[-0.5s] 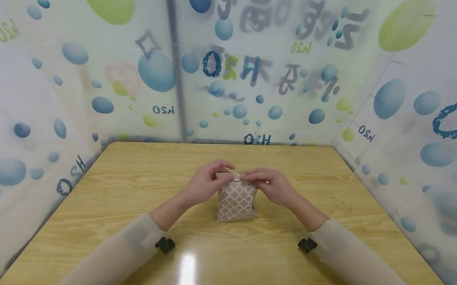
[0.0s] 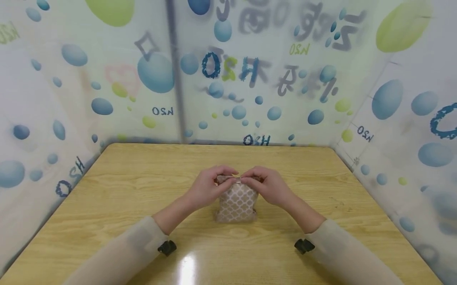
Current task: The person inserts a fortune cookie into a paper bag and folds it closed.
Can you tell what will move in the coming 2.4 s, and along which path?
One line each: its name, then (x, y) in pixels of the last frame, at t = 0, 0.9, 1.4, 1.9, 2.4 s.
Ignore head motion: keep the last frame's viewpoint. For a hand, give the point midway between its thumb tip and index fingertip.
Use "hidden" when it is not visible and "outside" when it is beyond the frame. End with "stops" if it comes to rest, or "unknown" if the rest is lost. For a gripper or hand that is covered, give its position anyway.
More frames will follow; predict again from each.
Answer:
left hand: (233, 178) (229, 177) (225, 175) (225, 173) (222, 170)
right hand: (238, 181) (243, 178) (247, 178) (248, 175) (250, 172)

